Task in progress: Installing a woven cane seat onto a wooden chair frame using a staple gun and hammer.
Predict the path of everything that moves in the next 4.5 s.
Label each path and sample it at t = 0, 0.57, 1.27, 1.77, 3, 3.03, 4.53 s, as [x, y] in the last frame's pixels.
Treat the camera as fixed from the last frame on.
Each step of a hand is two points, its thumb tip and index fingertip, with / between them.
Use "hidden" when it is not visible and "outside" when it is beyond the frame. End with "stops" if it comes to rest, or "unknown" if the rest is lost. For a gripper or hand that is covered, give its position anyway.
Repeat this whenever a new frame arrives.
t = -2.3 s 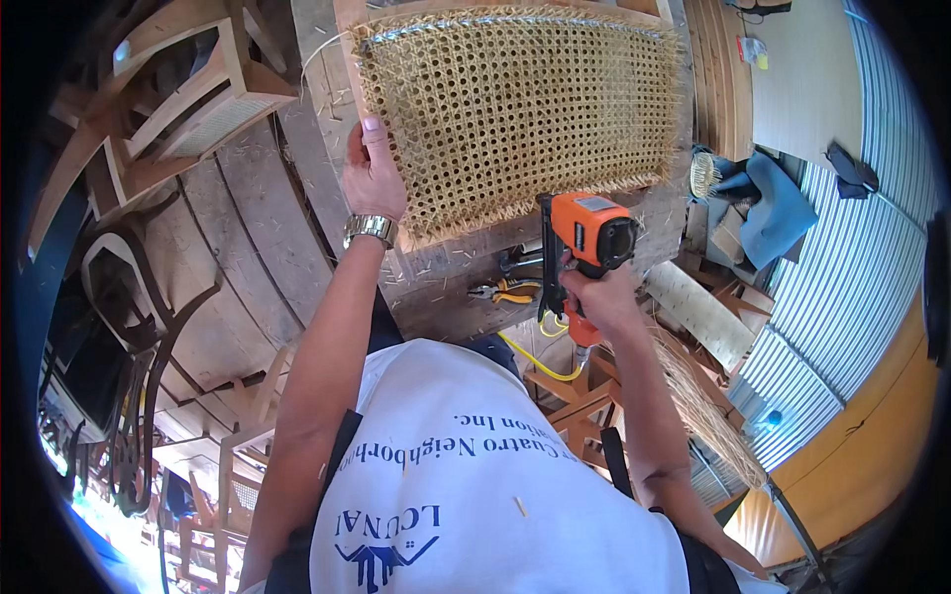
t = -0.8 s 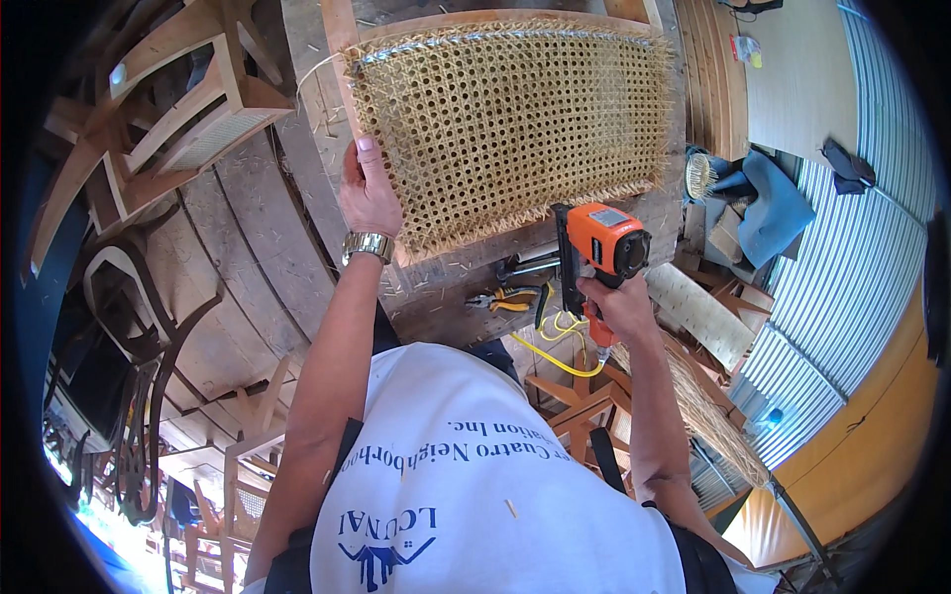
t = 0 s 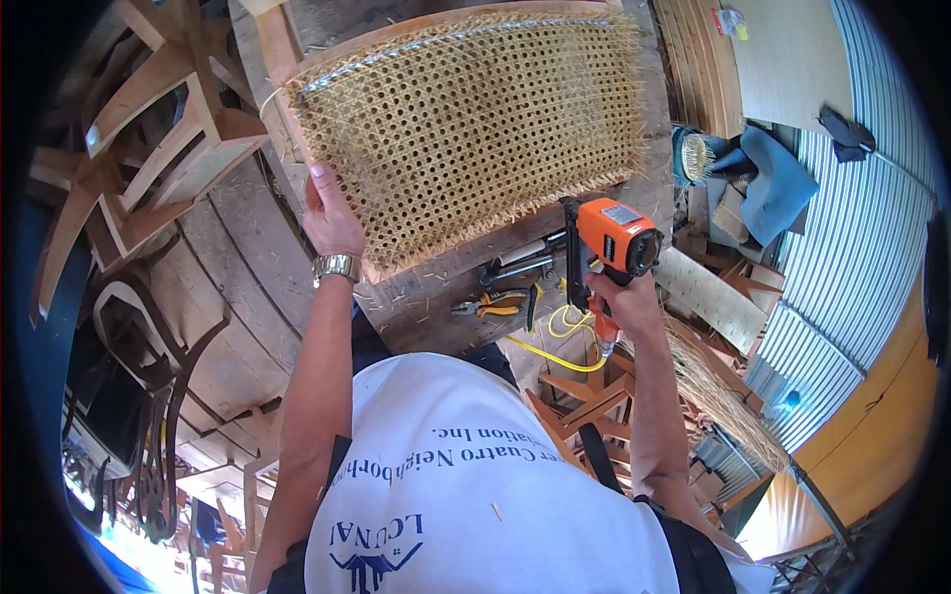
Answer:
orange and black pneumatic staple gun: [611, 252] [652, 262] [619, 297] [607, 298] [641, 226] stops
steel claw hammer: [523, 267] [523, 267] [523, 267] [523, 267] [523, 267] [518, 262] [434, 264]
left hand: [316, 166]/[321, 167] [312, 161]/[310, 167] [306, 152]/[302, 171] [306, 151]/[305, 165] [300, 150]/[304, 166] [303, 149]/[306, 164] [317, 141]/[328, 145]
right hand: [588, 280]/[592, 262] [628, 276]/[633, 260] [593, 309]/[599, 293] [581, 311]/[587, 292] [559, 262]/[562, 243] [549, 267]/[552, 250] [447, 293]/[463, 287]

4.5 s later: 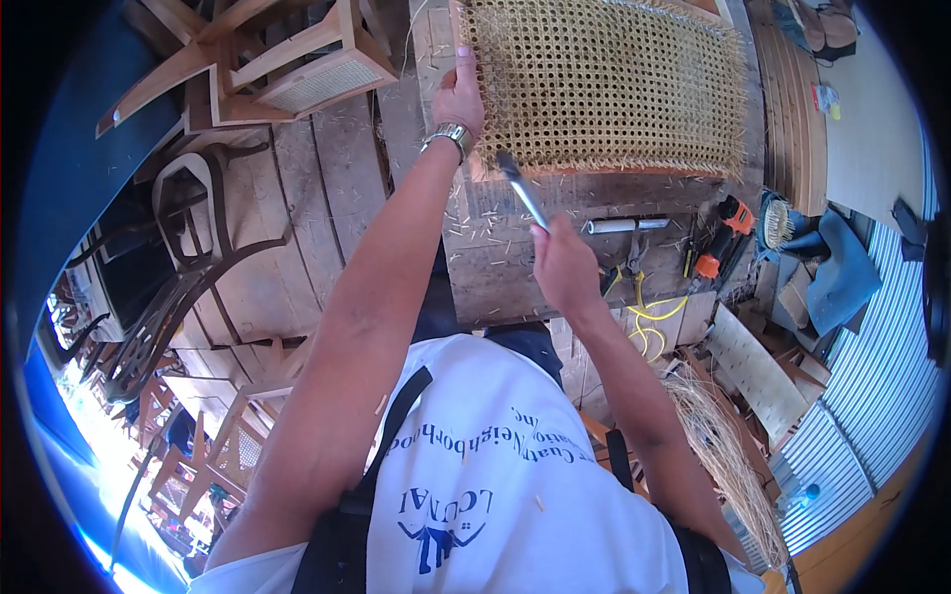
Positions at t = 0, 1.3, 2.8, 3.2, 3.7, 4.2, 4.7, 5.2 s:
steel claw hammer: [529, 200] [566, 194] [621, 183] [632, 193] [663, 191] [682, 190] [699, 192] [721, 193]
left hand: [460, 46]/[458, 70] [457, 48]/[452, 75] [452, 48]/[442, 77] [448, 49]/[441, 75] [444, 50]/[434, 73] [442, 49]/[435, 77] [437, 49]/[425, 61] [431, 52]/[422, 62]
right hand: [536, 226]/[551, 229] [569, 220]/[581, 230] [611, 218]/[617, 229] [618, 215]/[624, 227] [643, 212]/[642, 226] [656, 212]/[658, 227] [679, 210]/[675, 226] [710, 207]/[704, 224]

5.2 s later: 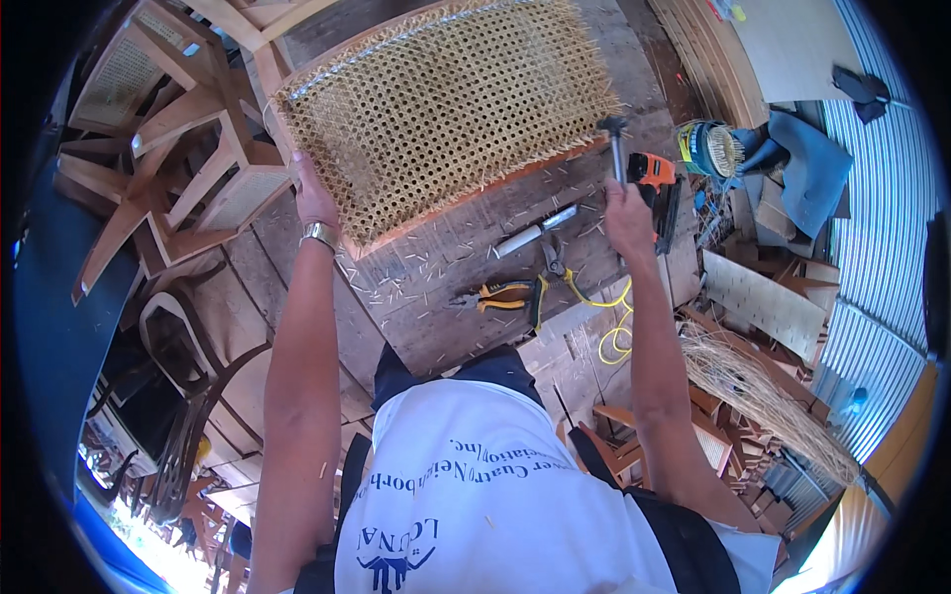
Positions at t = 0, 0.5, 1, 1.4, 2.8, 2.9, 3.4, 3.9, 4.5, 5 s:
steel claw hammer: [618, 160] [640, 166] [623, 158] [603, 174] [617, 164] [591, 180] [598, 171] [606, 164] [575, 184] [585, 178]
right hand: [617, 179]/[622, 197] [625, 186]/[630, 201] [607, 184]/[615, 195] [599, 195]/[608, 206] [593, 191]/[602, 204] [589, 198]/[599, 210] [579, 198]/[589, 212] [590, 196]/[600, 212] [574, 205]/[586, 217] [573, 204]/[584, 216]

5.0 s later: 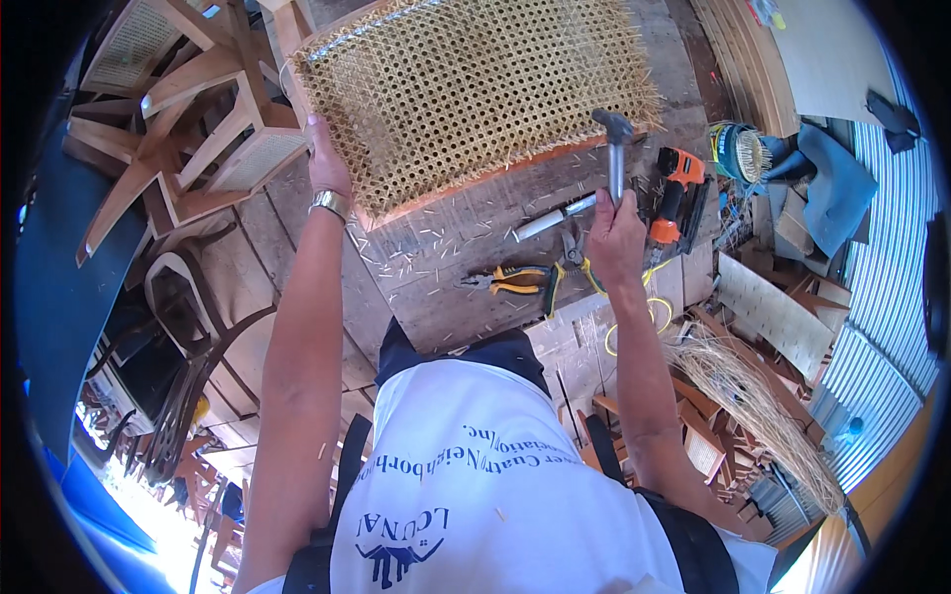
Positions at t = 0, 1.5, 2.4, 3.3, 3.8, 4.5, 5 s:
steel claw hammer: [615, 168] [498, 289] [459, 289] [463, 294] stops
left hand: [311, 115]/[324, 122] [320, 120]/[310, 129] [356, 137]/[328, 145] [333, 81]/[305, 105] [327, 80]/[327, 96] [345, 109]/[335, 127] [324, 91]/[301, 118]
right hand: [599, 193]/[609, 207] [509, 310]/[523, 309] [480, 331]/[480, 293] [495, 333]/[497, 301] [652, 227]/[687, 221] [655, 190]/[687, 183] [658, 184]/[684, 180]

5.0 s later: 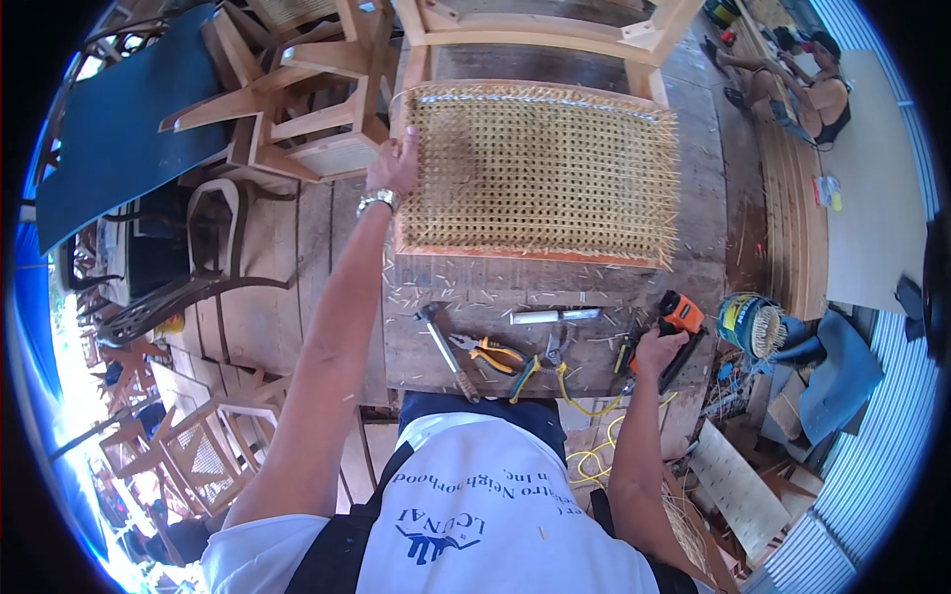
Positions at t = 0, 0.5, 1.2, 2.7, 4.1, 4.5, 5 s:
orange and black pneumatic staple gun: [673, 325] [675, 325] [675, 327] [859, 259] [473, 91] stops
left hand: [417, 130]/[391, 142] [418, 126]/[400, 113] [411, 114]/[401, 126] [424, 125]/[422, 141] [430, 127]/[430, 138] stops
right hand: [657, 325]/[684, 328] [657, 326]/[678, 332] [659, 328]/[680, 333] [839, 261]/[853, 253] [470, 105]/[478, 96] [467, 110]/[475, 98] [477, 118]/[475, 98]

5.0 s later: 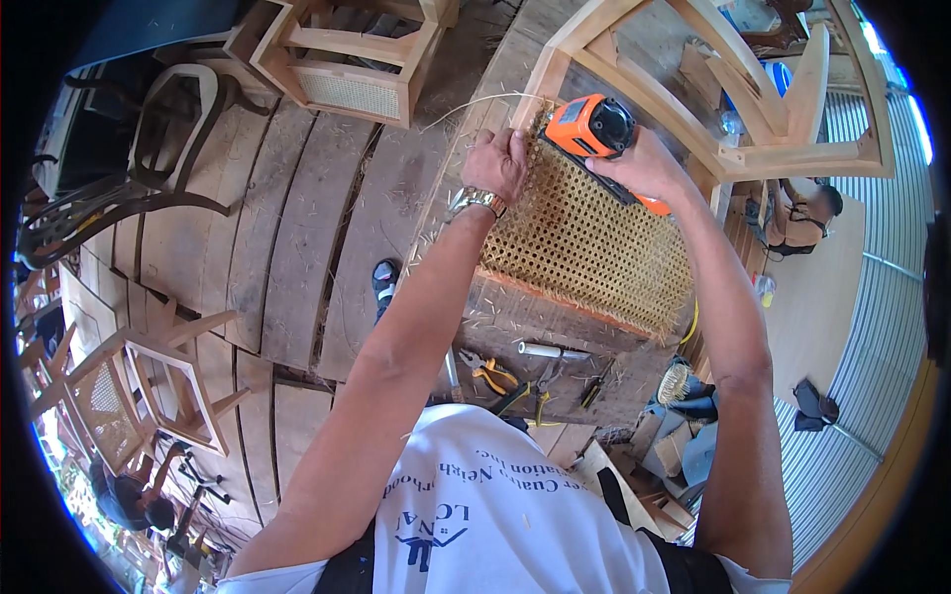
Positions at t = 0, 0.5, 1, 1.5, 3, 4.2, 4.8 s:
orange and black pneumatic staple gun: [596, 140] [586, 141] [587, 146] [586, 143] [565, 159] [575, 174] [582, 174]
left hand: [517, 132]/[511, 138] [517, 132]/[514, 138] [516, 131]/[509, 137] [516, 133]/[511, 136] [504, 143]/[496, 153] [510, 168]/[498, 167] [508, 166]/[496, 165]
right hand: [594, 167]/[593, 142] [585, 166]/[586, 146] [587, 173]/[587, 153] [586, 172]/[584, 150] [576, 182]/[572, 169] [572, 201]/[573, 182] [583, 203]/[579, 181]

